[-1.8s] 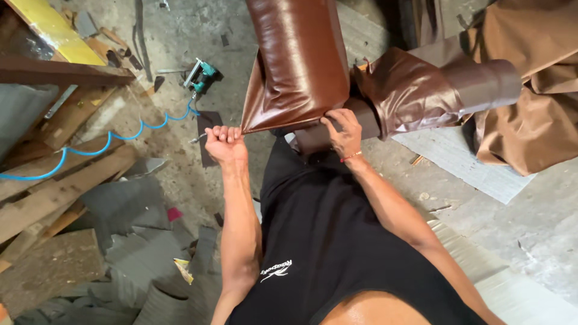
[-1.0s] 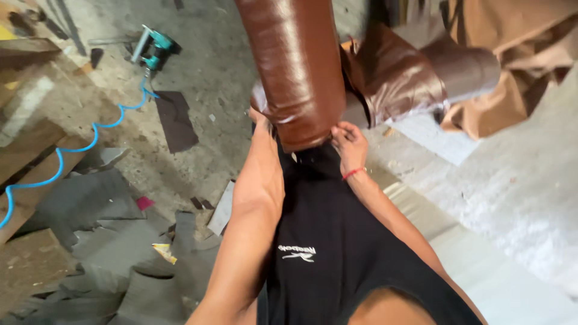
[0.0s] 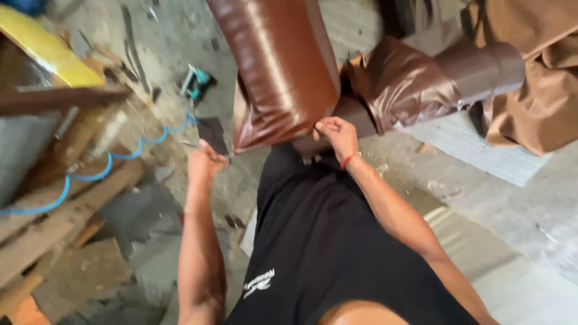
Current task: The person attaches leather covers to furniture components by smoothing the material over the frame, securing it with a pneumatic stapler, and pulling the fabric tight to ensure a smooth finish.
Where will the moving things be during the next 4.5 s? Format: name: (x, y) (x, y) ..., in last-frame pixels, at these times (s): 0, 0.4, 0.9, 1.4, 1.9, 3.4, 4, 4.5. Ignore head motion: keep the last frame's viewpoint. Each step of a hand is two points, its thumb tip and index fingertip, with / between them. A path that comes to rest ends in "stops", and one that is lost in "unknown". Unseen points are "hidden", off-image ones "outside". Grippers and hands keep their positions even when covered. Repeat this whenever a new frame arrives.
glossy brown leather cushion cover: (275, 63) (284, 61) (288, 56) (257, 30) (251, 22) (293, 32) (300, 44) (318, 50)
left hand: (206, 139)/(210, 151) (301, 145)/(300, 134) (292, 148)/(296, 135) (298, 144)/(294, 134) (288, 143)/(288, 142) (325, 106)/(322, 101) (320, 101)/(314, 100) (320, 114)/(318, 113)
right hand: (320, 125)/(320, 124) (323, 129)/(324, 121) (330, 141)/(322, 131) (337, 76)/(335, 69) (318, 75)/(325, 64) (333, 124)/(327, 120) (326, 95)/(304, 110) (337, 111)/(347, 104)

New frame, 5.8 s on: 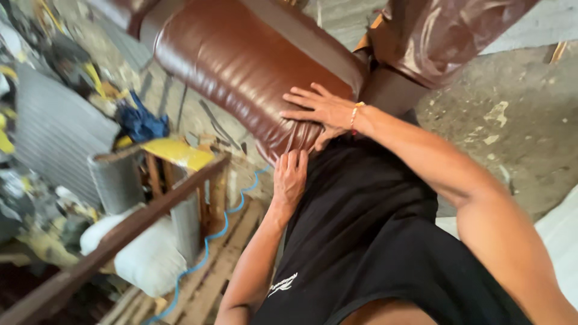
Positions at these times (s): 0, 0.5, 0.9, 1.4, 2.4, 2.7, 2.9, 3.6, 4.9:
glossy brown leather cushion cover: (248, 72) (247, 90) (261, 98) (266, 101) (270, 89) (252, 99) (266, 92) (312, 78) (261, 56)
left hand: (303, 163)/(303, 148) (301, 172)/(300, 157) (299, 168)/(295, 162) (291, 154)/(292, 147) (281, 135)/(298, 123) (253, 149)/(262, 148) (262, 135)/(282, 128) (292, 117)/(313, 122) (310, 126)/(313, 122)
right hand: (320, 153)/(284, 115) (320, 147)/(276, 139) (312, 154)/(277, 150) (311, 152)/(280, 146) (299, 160)/(280, 155) (299, 159)/(283, 154) (299, 161)/(281, 157) (305, 100)/(302, 97) (297, 153)/(300, 151)

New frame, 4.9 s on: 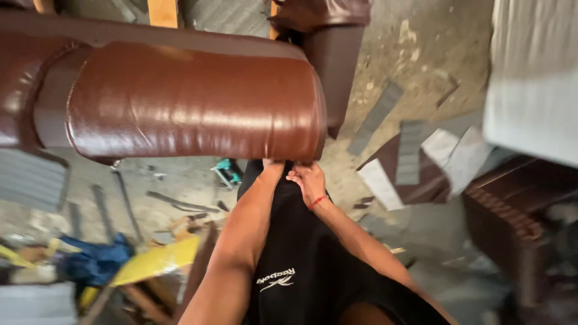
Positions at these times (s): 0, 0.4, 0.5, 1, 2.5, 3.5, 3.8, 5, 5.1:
glossy brown leather cushion cover: (197, 104) (201, 104) (204, 98) (222, 107) (244, 113) (253, 172) (259, 161) (216, 97) (211, 103)
left hand: (284, 140)/(282, 136) (270, 146)/(270, 144) (271, 154)/(269, 151) (297, 175)/(332, 137) (301, 174)/(313, 153) (292, 182)/(322, 146) (293, 182)/(322, 147) (326, 155)/(334, 105) (317, 161)/(330, 114)
right hand: (294, 169)/(295, 166) (277, 160)/(277, 153) (278, 159)/(279, 151) (277, 165)/(286, 157) (313, 235)/(301, 240) (320, 272)/(300, 280) (327, 260)/(310, 268) (293, 138)/(293, 144) (293, 137)/(294, 143)

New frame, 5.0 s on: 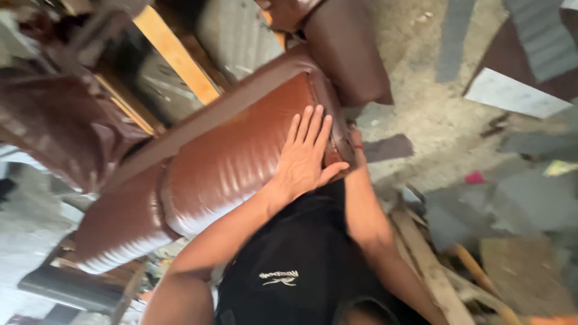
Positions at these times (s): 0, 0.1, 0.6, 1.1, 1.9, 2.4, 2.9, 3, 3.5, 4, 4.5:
glossy brown leather cushion cover: (246, 155) (245, 162) (260, 148) (262, 141) (272, 147) (260, 163) (245, 159) (245, 162) (251, 166) (246, 155) (248, 156)
left hand: (348, 172)/(330, 120) (344, 179)/(332, 129) (302, 67)/(298, 64) (302, 77)/(300, 70) (370, 177)/(388, 143) (347, 192)/(343, 162) (309, 195)/(315, 181) (306, 185)/(308, 171) (299, 172)/(293, 158) (301, 167)/(298, 153) (298, 161)/(296, 147)
right hand: (342, 128)/(346, 134) (341, 128)/(345, 133) (334, 125)/(338, 125) (332, 119)/(338, 111) (358, 178)/(360, 149) (340, 153)/(338, 131) (320, 119)/(315, 104) (318, 118)/(313, 104) unknown

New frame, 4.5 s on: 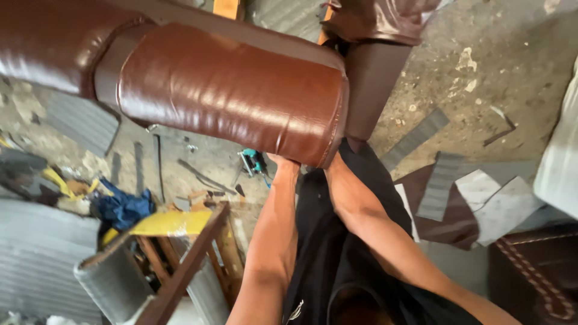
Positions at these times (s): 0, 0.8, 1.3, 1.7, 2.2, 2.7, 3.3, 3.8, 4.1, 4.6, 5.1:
glossy brown leather cushion cover: (233, 92) (265, 74) (267, 75) (226, 94) (248, 104) (244, 95) (239, 115) (237, 110) (237, 115) (248, 114) (247, 113)
left hand: (271, 132)/(277, 121) (340, 134)/(322, 104) (341, 134)/(325, 99) (311, 153)/(289, 134) (313, 173)/(315, 173) (307, 177)/(304, 189) (305, 176)/(305, 191) (315, 185)/(313, 191) (317, 185)/(316, 167) (321, 184)/(317, 160) (319, 181)/(317, 162)

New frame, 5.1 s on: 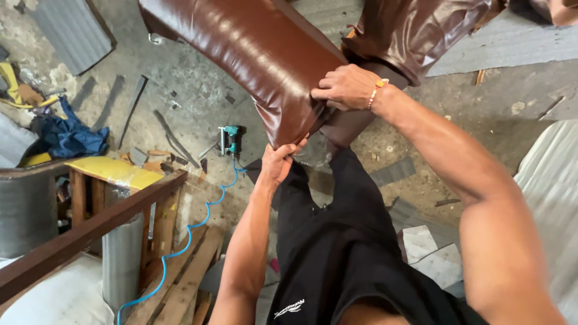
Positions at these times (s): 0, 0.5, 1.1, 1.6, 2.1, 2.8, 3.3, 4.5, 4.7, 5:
glossy brown leather cushion cover: (257, 50) (259, 55) (263, 59) (266, 58) (272, 51) (256, 45) (270, 54) (281, 42) (285, 45) (287, 39)
left hand: (294, 146)/(299, 130) (293, 144)/(296, 131) (290, 145)/(293, 131) (292, 139)/(291, 129) (299, 132)/(299, 127) (282, 140)/(290, 143) (281, 119)/(290, 110) (290, 109)/(305, 102) (292, 113)/(308, 103) (296, 107)/(314, 99)
right hand: (329, 105)/(320, 94) (326, 112)/(314, 101) (315, 122)/(301, 111) (306, 128)/(289, 115) (304, 169)/(293, 151) (293, 126)/(269, 106) (289, 136)/(274, 105) (278, 115)/(280, 103) (284, 121)/(289, 107) (285, 119)/(290, 108)

